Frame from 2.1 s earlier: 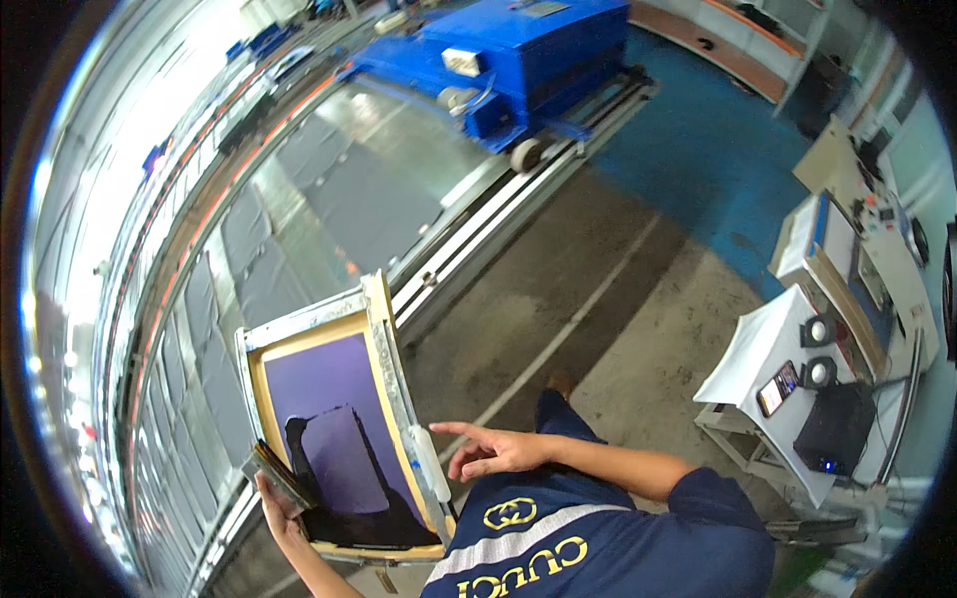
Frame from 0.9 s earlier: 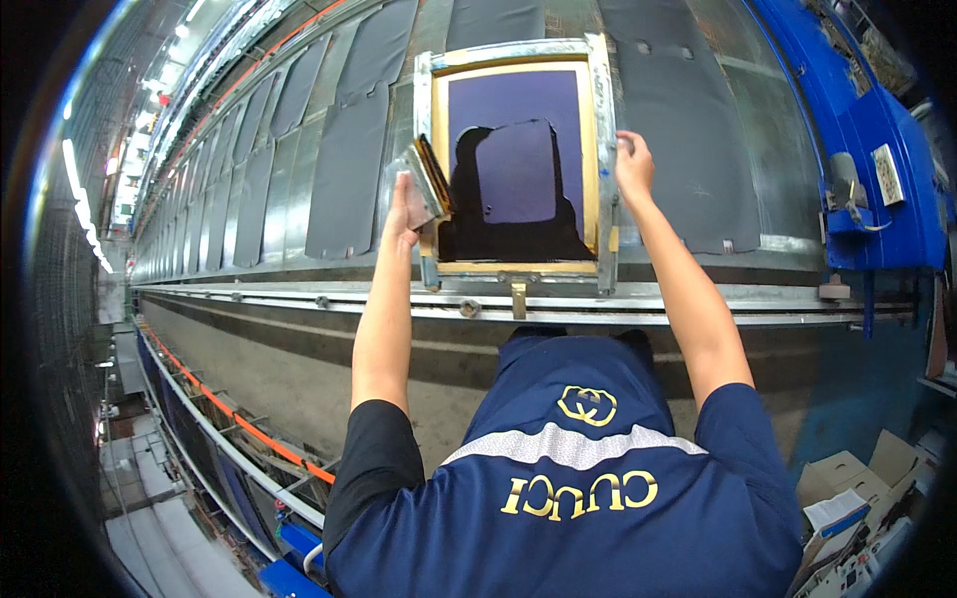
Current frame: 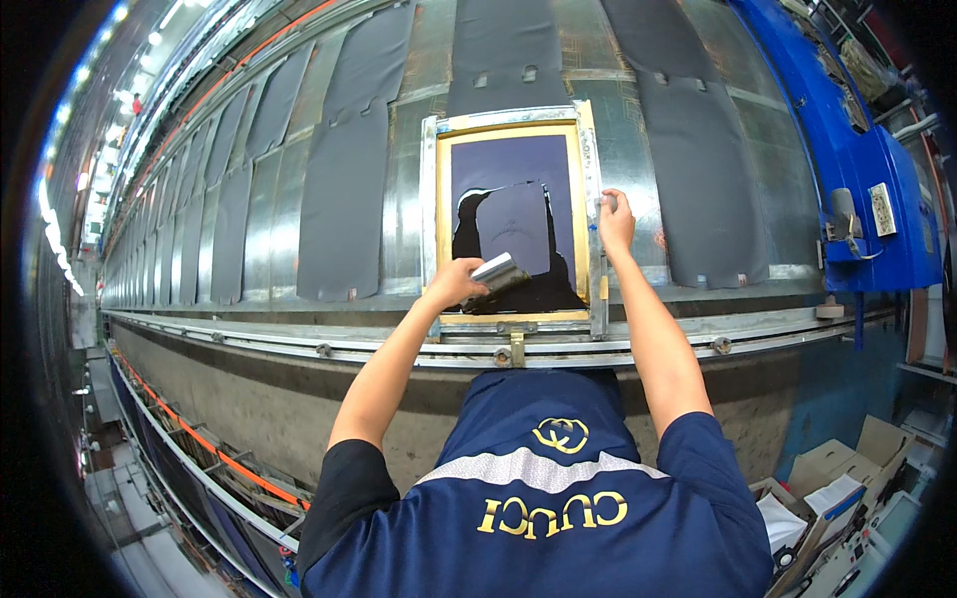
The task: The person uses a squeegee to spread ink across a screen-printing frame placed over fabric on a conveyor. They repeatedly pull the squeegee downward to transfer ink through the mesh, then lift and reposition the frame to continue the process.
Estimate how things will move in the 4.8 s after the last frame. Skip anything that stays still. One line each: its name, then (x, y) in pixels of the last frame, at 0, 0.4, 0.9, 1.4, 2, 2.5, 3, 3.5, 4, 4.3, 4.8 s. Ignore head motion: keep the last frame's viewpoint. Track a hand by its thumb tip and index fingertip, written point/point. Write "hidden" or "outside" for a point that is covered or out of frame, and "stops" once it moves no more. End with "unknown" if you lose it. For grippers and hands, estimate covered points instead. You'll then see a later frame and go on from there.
screen-printing frame with purple mesh: (513, 221) (510, 221) (514, 221) (511, 219) (514, 213) (514, 219) (516, 224) (515, 221) (515, 222) (511, 221) (546, 203)
metal-handled squeegee: (496, 278) (497, 229) (518, 290) (447, 251) (493, 197) (504, 247) (516, 223) (517, 199) (516, 276) (518, 294) (564, 301)
left hand: (485, 294)/(487, 274) (480, 241)/(480, 225) (505, 311)/(523, 293) (454, 271)/(446, 274) (493, 219)/(487, 205) (486, 257)/(500, 238) (501, 228)/(514, 218) (497, 206)/(511, 195) (506, 280)/(519, 274) (509, 311)/(521, 291) (552, 328)/(567, 298)
right hand: (605, 197)/(606, 193) (597, 203)/(600, 197) (610, 198)/(608, 197) (609, 196)/(608, 193) (611, 194)/(608, 192) (609, 200)/(606, 198) (611, 205)/(609, 202) (610, 200)/(607, 198) (609, 199)/(606, 199) (606, 195)/(603, 194) (651, 146)/(645, 144)

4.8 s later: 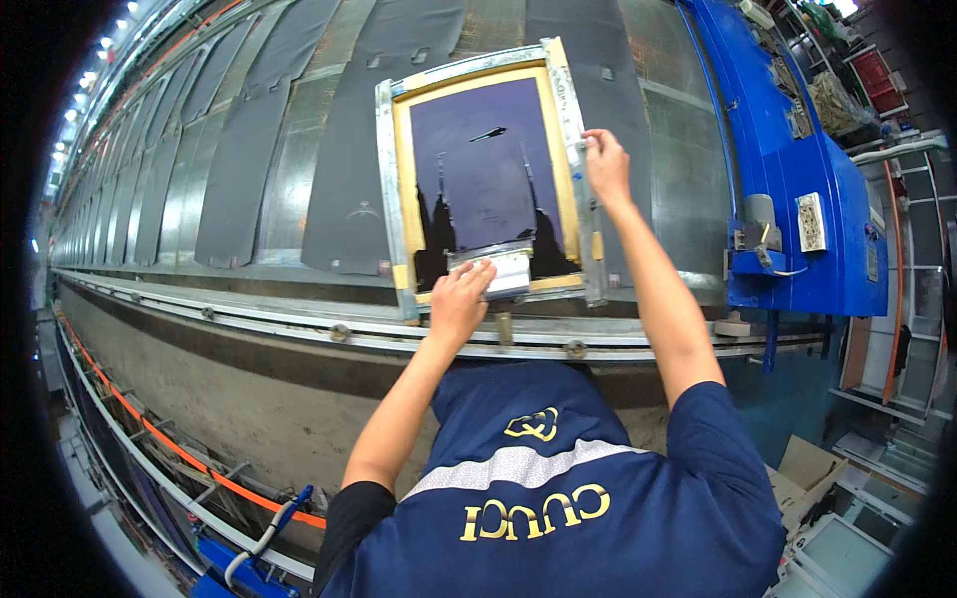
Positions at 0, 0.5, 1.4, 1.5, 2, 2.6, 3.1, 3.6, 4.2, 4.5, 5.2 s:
screen-printing frame with purple mesh: (484, 176) (509, 197) (496, 203) (495, 200) (496, 199) (499, 196) (493, 196) (303, 189) (221, 202) (219, 198) (212, 195)
metal-handled squeegee: (490, 271) (515, 292) (486, 292) (488, 250) (492, 246) (499, 196) (489, 280) (308, 272) (215, 275) (203, 278) (191, 284)
left hand: (477, 296)/(494, 268) (504, 310)/(520, 285) (474, 319)/(494, 291) (472, 269)/(494, 245) (472, 255)/(493, 244) (475, 199)/(494, 191) (470, 305)/(491, 276) (301, 294)/(306, 268) (205, 294)/(210, 271) (192, 296)/(199, 272) (183, 296)/(190, 275)
right hand: (592, 138)/(587, 136) (636, 177)/(633, 174) (611, 188)/(608, 185) (609, 186)/(606, 185) (609, 192)/(605, 190) (610, 189)/(606, 187) (617, 180)/(612, 180) (400, 135)/(403, 134) (251, 189)/(253, 186) (232, 198)/(238, 192) (218, 208)/(225, 198)

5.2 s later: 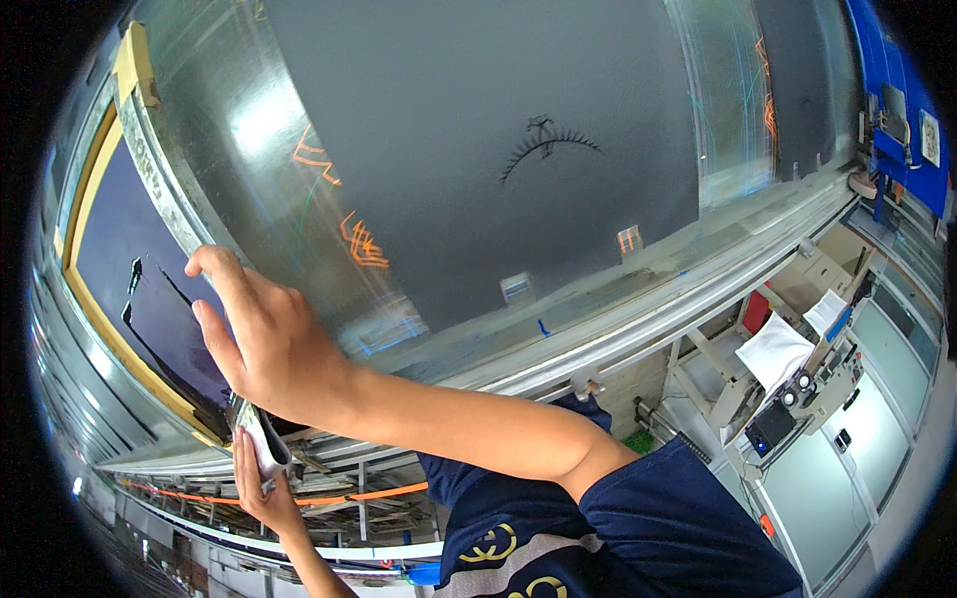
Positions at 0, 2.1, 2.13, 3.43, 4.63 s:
screen-printing frame with purple mesh: (149, 284) (179, 322) (178, 322) (107, 440) (114, 409)
metal-handled squeegee: (259, 440) (147, 295) (152, 302) (146, 464) (140, 455)
left hand: (269, 467)/(244, 434) (142, 317)/(137, 287) (149, 326)/(145, 297) (153, 474)/(142, 464) (138, 455)/(135, 452)
right hand: (203, 307)/(201, 266) (250, 220)/(247, 198) (248, 218)/(246, 196) (99, 400)/(98, 391) (109, 386)/(111, 375)

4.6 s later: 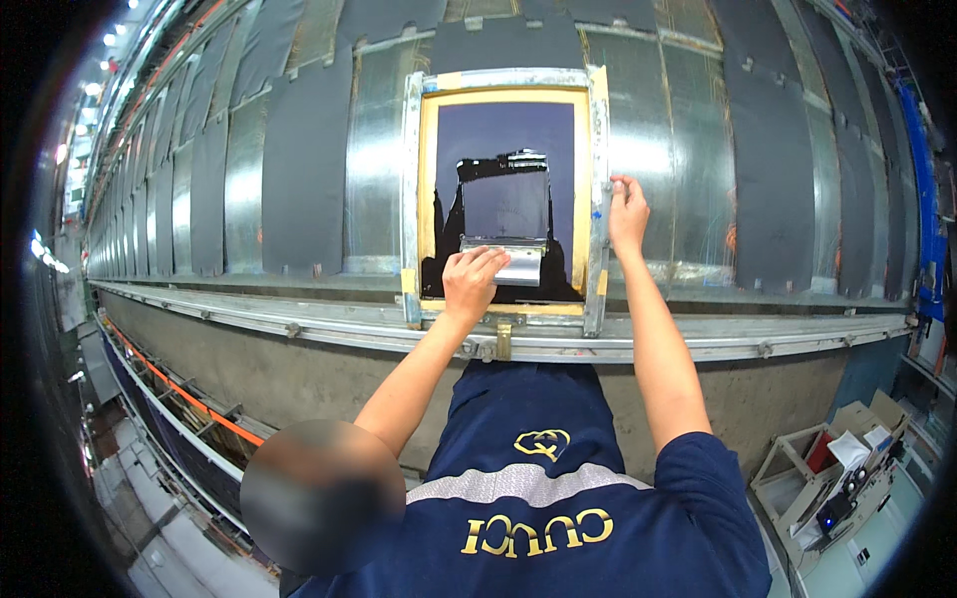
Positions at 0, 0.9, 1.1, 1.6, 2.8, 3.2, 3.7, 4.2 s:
screen-printing frame with purple mesh: (504, 199) (489, 194) (396, 196) (301, 214) (313, 215) (315, 214) (247, 223) (207, 234)
metal-handled squeegee: (504, 262) (497, 275) (414, 275) (305, 283) (307, 191) (311, 258) (262, 277) (216, 280)
left hand: (484, 262)/(504, 253) (480, 297)/(496, 273) (408, 297)/(415, 271) (303, 301)/(305, 281) (294, 204)/(304, 191) (303, 258)/(311, 253) (260, 290)/(261, 273) (217, 293)/(214, 279)
right hand: (618, 182)/(614, 179) (614, 159)/(609, 157) (514, 154)/(512, 152) (379, 185)/(381, 183) (381, 188)/(384, 186) (384, 185)/(387, 183) (291, 186)/(297, 181) (238, 214)/(241, 211)

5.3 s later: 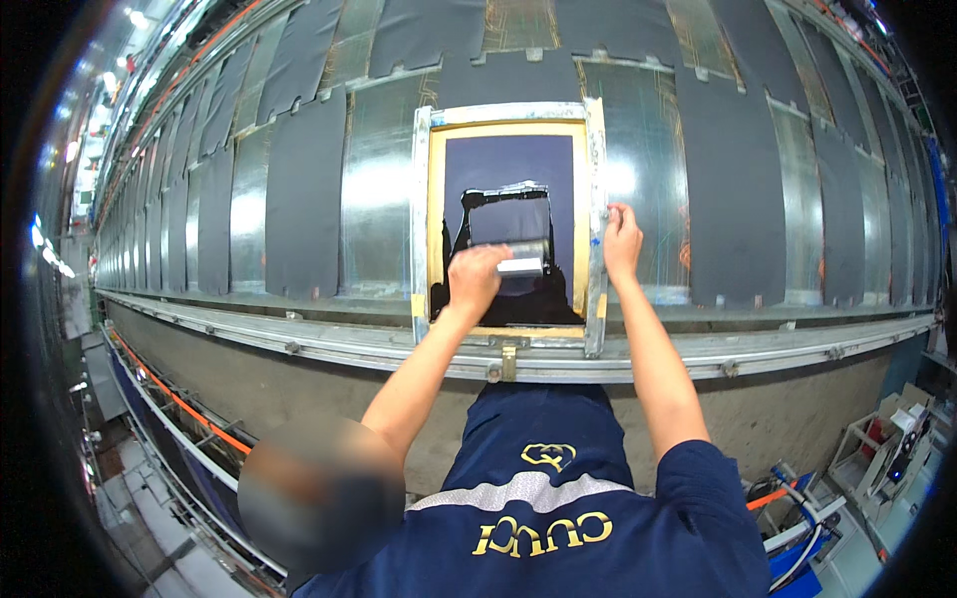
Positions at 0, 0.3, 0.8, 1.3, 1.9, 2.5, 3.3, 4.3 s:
screen-printing frame with purple mesh: (508, 226) (509, 225) (499, 223) (322, 236) (313, 240) (314, 239) (317, 239) (218, 255)
metal-handled squeegee: (508, 260) (509, 205) (512, 295) (339, 295) (312, 301) (309, 278) (313, 292) (224, 304)
left hand: (490, 263)/(507, 251) (491, 216)/(505, 203) (496, 313)/(514, 291) (337, 313)/(341, 292) (307, 315)/(310, 298) (301, 278)/(309, 272) (306, 295)/(313, 287) (222, 316)/(222, 303)
right hand: (615, 210)/(611, 208) (614, 211)/(611, 208) (615, 190)/(612, 186) (401, 206)/(404, 203) (374, 219)/(377, 216) (375, 219)/(379, 217) (375, 212)/(378, 208) (246, 236)/(250, 233)

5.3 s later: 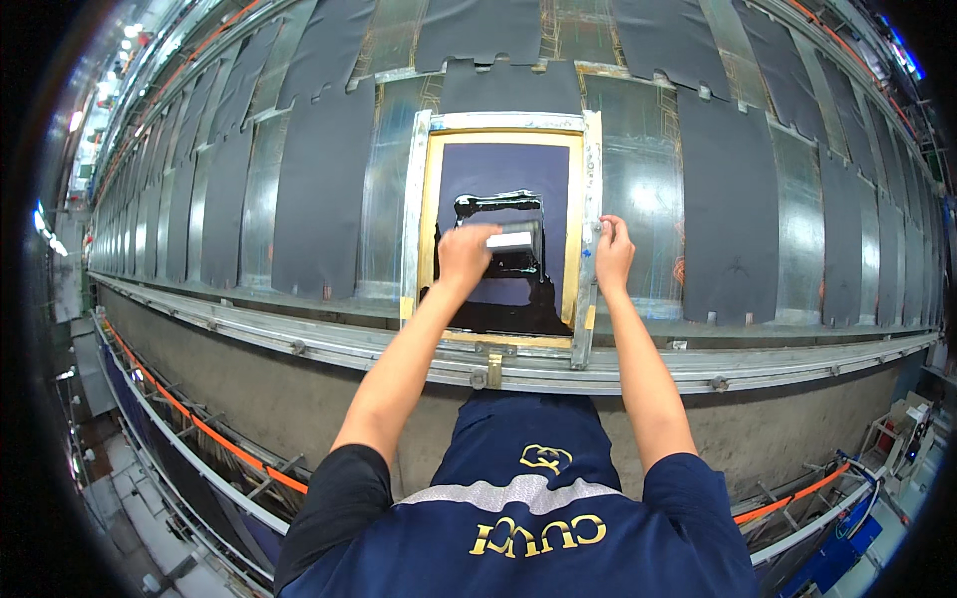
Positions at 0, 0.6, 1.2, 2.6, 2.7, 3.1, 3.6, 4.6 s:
screen-printing frame with purple mesh: (501, 233) (499, 233) (327, 232) (325, 235) (324, 235) (329, 234) (236, 238) (231, 241)
metal-handled squeegee: (504, 241) (502, 307) (336, 296) (326, 208) (327, 210) (319, 290) (247, 286) (229, 231)
left hand: (481, 247)/(497, 235) (487, 312)/(505, 299) (331, 313)/(337, 294) (312, 215)/(321, 204) (314, 218)/(323, 208) (312, 293)/(320, 284) (245, 300)/(246, 282) (221, 237)/(226, 228)
right hand: (608, 222)/(604, 220) (612, 211)/(609, 207) (410, 211)/(411, 208) (394, 214)/(397, 211) (394, 212)/(397, 209) (398, 208)/(401, 205) (280, 215)/(283, 213) (262, 225)/(266, 222)

